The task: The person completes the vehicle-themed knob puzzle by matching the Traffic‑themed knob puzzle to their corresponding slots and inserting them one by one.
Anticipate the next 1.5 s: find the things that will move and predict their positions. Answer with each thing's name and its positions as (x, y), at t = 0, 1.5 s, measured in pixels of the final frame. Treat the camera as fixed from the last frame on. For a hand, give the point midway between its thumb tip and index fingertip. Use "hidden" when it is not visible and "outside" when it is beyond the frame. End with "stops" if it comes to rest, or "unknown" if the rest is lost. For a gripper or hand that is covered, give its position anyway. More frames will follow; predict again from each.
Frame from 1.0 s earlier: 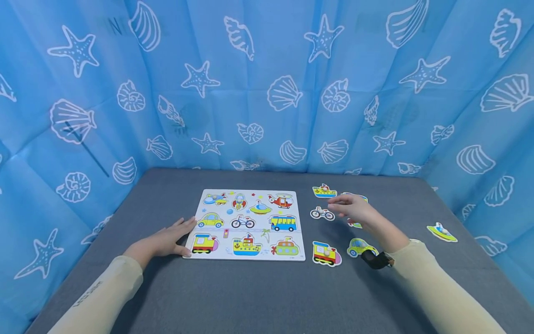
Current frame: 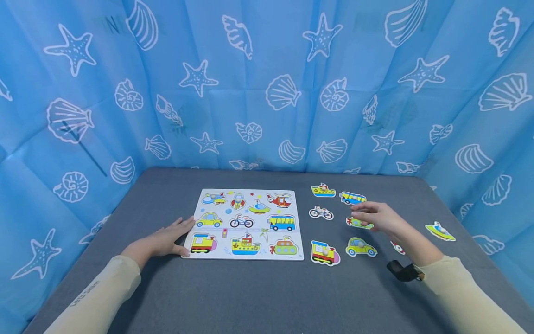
right hand: (356, 212) (399, 218)

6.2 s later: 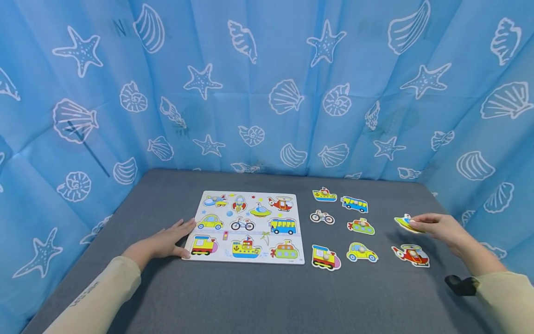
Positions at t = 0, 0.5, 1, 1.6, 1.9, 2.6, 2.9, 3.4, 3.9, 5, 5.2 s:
yellow and blue flying saucer puzzle piece: hidden (397, 223) (381, 222) (363, 219) (357, 218) (333, 217) (325, 214) (310, 212) (295, 210) (262, 211) (260, 210)

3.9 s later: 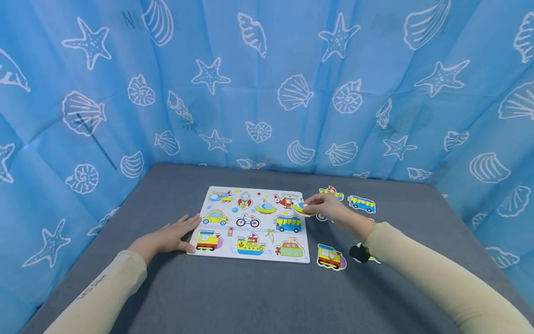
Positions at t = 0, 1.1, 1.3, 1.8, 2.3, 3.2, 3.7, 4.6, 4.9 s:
yellow and blue flying saucer puzzle piece: (301, 209) (268, 208) stops
right hand: (309, 207) (276, 206) (272, 205) (270, 207) (272, 209) (300, 202) (321, 210) (376, 225) (390, 234)

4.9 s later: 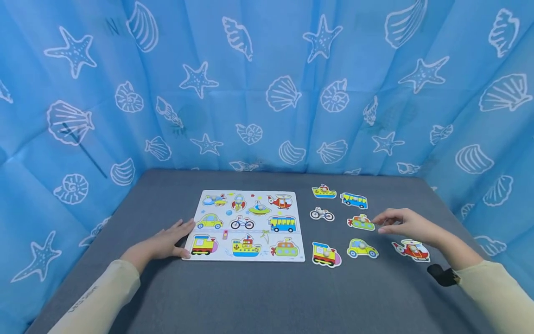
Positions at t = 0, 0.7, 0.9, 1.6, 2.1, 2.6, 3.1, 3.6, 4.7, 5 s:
red helicopter puzzle piece: (412, 250) (412, 250) (412, 250) (413, 250) (413, 248) (406, 237) (384, 224) (360, 214) (332, 206) (325, 204)

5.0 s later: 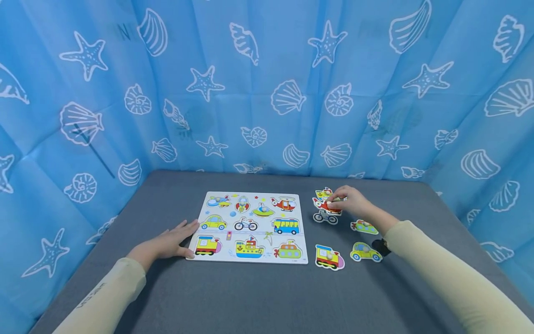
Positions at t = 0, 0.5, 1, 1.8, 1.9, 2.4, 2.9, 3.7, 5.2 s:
red helicopter puzzle piece: (329, 206) (314, 204) (295, 206) (285, 204) stops
right hand: (332, 204) (316, 201) (299, 203) (289, 202) (288, 203) (287, 203) (288, 204) (313, 203) (378, 252)

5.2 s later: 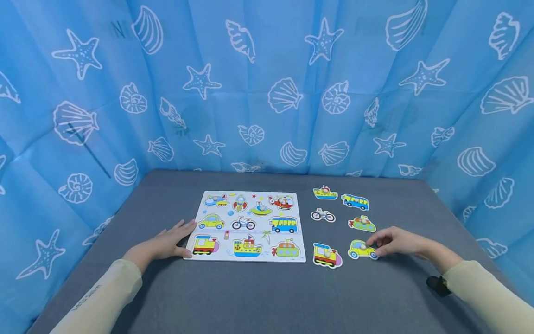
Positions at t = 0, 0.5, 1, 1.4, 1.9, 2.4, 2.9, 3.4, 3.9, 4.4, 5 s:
yellow car puzzle piece: (363, 250) (363, 250) (363, 250) (363, 249) (359, 243) (340, 231) (320, 224) (308, 220) (298, 219) (282, 218) (262, 223)
right hand: (375, 250) (377, 253) (370, 248) (366, 249) (363, 241) (343, 230) (324, 224) (311, 219) (302, 218) (288, 217) (265, 221)

